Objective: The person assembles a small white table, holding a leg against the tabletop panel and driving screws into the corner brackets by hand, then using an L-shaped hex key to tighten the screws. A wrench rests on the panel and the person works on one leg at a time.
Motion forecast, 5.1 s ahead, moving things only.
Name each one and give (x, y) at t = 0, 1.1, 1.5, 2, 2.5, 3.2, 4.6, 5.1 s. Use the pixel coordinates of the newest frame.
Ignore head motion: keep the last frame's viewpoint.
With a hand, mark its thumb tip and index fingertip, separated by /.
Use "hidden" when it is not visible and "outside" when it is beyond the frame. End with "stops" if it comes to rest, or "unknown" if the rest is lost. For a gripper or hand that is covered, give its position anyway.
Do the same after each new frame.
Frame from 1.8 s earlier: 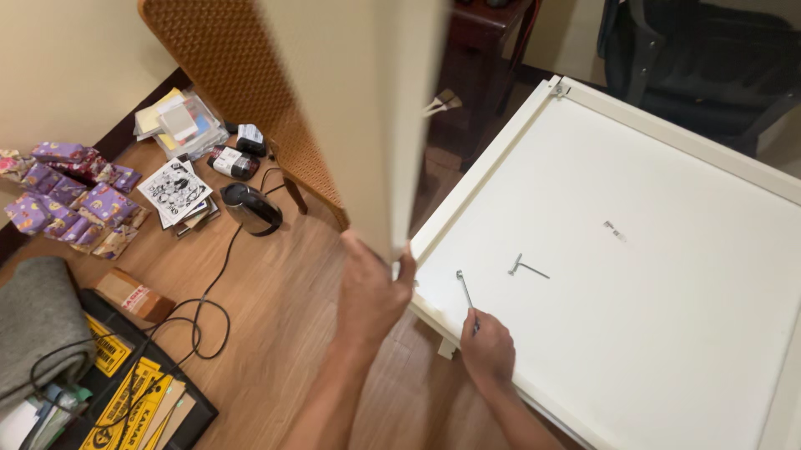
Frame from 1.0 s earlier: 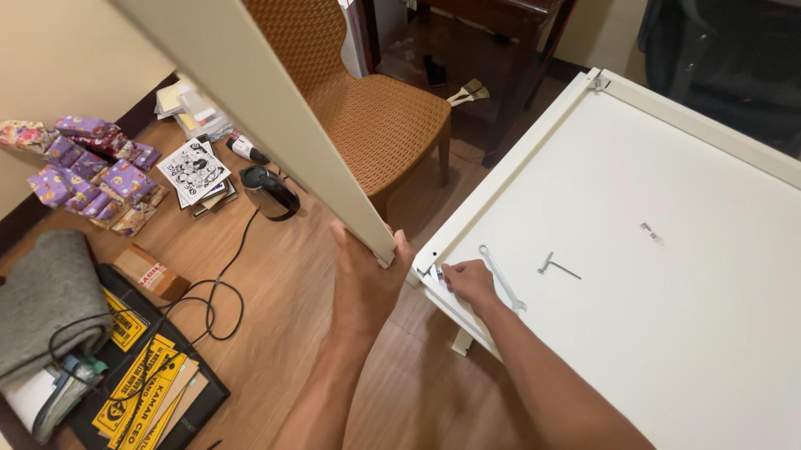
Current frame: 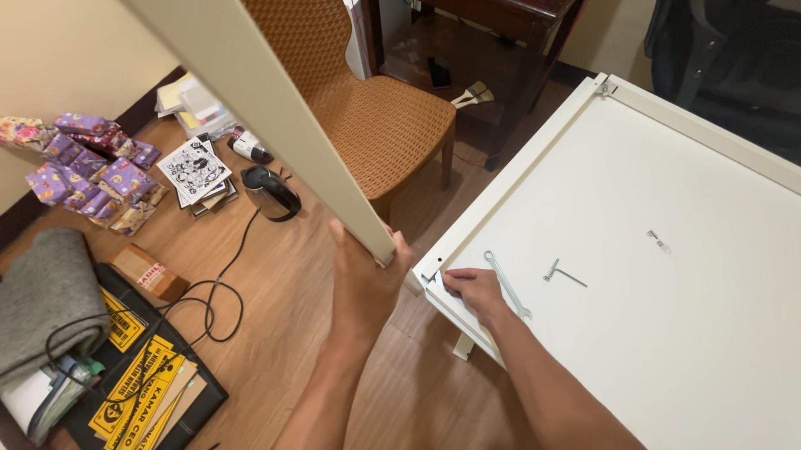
loose white table leg: (344, 200) (366, 202) (361, 202) (238, 106) (285, 123) (318, 139) (459, 78) (459, 78)
left hand: (403, 237)/(377, 226) (408, 229)/(371, 217) (407, 232)/(370, 221) (313, 183)/(273, 169) (319, 189)/(291, 185) (335, 174)/(321, 166) (450, 215)/(448, 192) (574, 316)/(584, 307)
right hand: (444, 276)/(444, 277) (442, 276)/(443, 281) (448, 278)/(450, 275) (381, 270)/(382, 253) (334, 187)/(302, 203) (337, 166)/(339, 179) (504, 193)/(487, 195) (688, 367)/(689, 368)

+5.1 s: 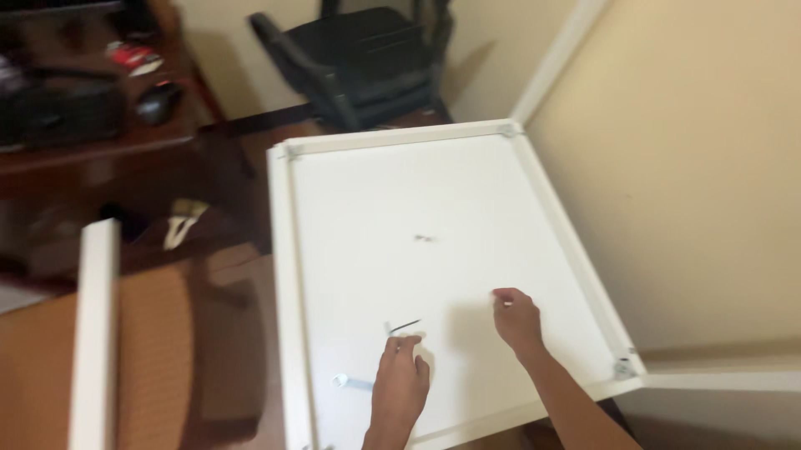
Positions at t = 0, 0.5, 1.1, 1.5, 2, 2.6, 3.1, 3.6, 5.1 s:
small white table: (438, 275) (417, 276) (413, 272) (417, 271) (512, 270) (564, 295) (565, 310) (566, 304) (456, 268)
left hand: (418, 361)/(417, 341) (470, 373)/(460, 335) (464, 383)/(458, 343) (457, 381)/(448, 346) (707, 363)/(693, 330) outside outside outside (349, 431)/(350, 421)
right hand: (496, 297)/(496, 293) (605, 351)/(616, 346) (602, 357)/(613, 356) (600, 358)/(612, 354) outside outside outside outside (436, 355)/(433, 352)

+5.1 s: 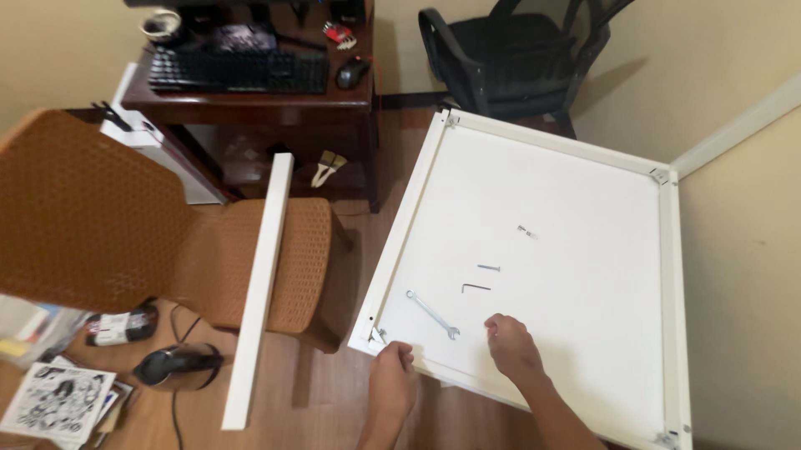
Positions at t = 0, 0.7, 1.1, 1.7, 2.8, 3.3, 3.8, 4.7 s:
silver combination wrench: (432, 314) (429, 311) (435, 302) (449, 284) stops
L-shaped hex key: (476, 286) (462, 286) (476, 259) (475, 252) stops
long silver bolt: (489, 267) hidden hidden (415, 287) (429, 268) stops
left hand: (402, 355)/(405, 349) (442, 328)/(424, 320) (444, 317)/(433, 318) (374, 353)/(367, 350) (360, 349)/(353, 353) (361, 350)/(354, 354) (406, 357)/(380, 373) (470, 357)/(443, 354)
right hand: (490, 328)/(488, 326) (472, 302)/(470, 292) (479, 273)/(482, 267) (417, 292)/(422, 286) (376, 341)/(375, 336) (376, 342)/(378, 344) (403, 325)/(403, 328) (723, 372)/(731, 373)

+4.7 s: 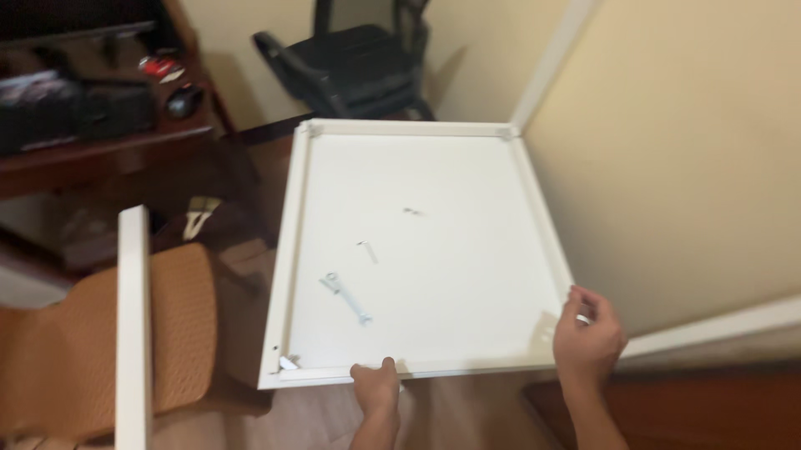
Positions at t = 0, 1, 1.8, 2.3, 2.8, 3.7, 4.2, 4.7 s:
small white table: (416, 244) (537, 251) (549, 260) (595, 314) (593, 294) (503, 301) (497, 270) outside
left hand: (391, 363)/(367, 369) outside outside outside outside outside outside unknown
right hand: (575, 298)/(582, 296) outside/(800, 282) (775, 352)/(735, 339) outside/(790, 270) (756, 56)/(708, 87) outside outside outside

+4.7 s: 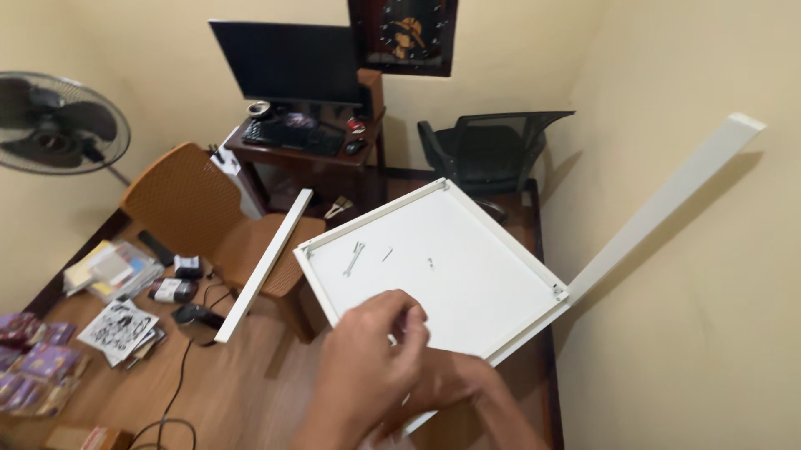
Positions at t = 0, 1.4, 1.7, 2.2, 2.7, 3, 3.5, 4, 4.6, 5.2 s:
small white table: (432, 278) (318, 297) (303, 291) (306, 295) (292, 282) (278, 273) (393, 271) (411, 279) (394, 271) (389, 270)
left hand: (416, 312)/(414, 316) (212, 256)/(224, 281) (187, 259)/(220, 271) (178, 247)/(212, 236) (169, 208)/(201, 205) (170, 203)/(201, 202) (357, 289)/(352, 264) (363, 295)/(349, 271) (231, 214)/(222, 218) (233, 226)/(225, 227)
right hand: (405, 397)/(372, 351) (241, 304)/(253, 308) (206, 302)/(219, 295) (235, 323)/(225, 288) (210, 287)/(211, 239) (307, 296)/(324, 277) (609, 347)/(671, 347) (653, 308)/(696, 315) (650, 310)/(693, 325) (658, 306)/(702, 321)

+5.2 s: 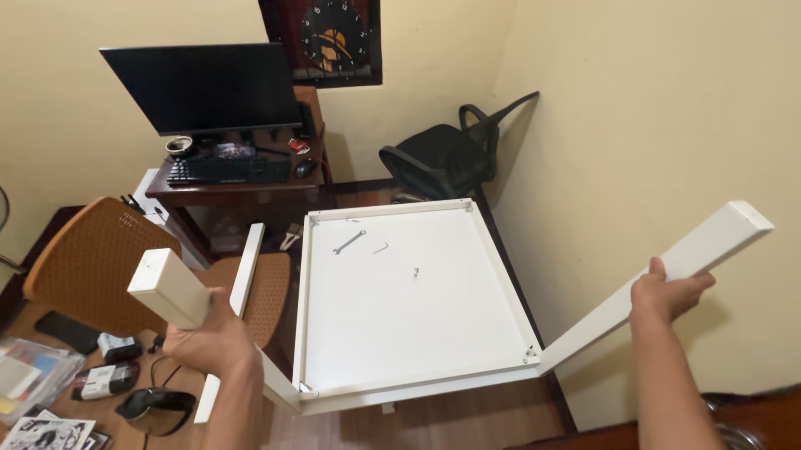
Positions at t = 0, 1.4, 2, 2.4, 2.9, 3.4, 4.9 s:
small white table: (411, 292) (410, 293) (415, 302) (416, 298) (414, 293) (413, 295) (435, 291)
L-shaped hex key: (382, 249) (382, 249) (382, 249) (382, 249) (382, 249) (382, 249) (400, 261)
left hand: (219, 286)/(208, 290) (216, 275)/(206, 282) (232, 292)/(221, 295) (226, 256)/(215, 259) (215, 238)/(205, 241) (220, 263)/(210, 269) (339, 353)/(315, 335)
right hand: (658, 263)/(698, 267) (670, 316)/(711, 321) (684, 308)/(732, 316) (676, 315)/(732, 335) (661, 290)/(701, 299) (648, 328)/(718, 347) (408, 263)/(405, 262)

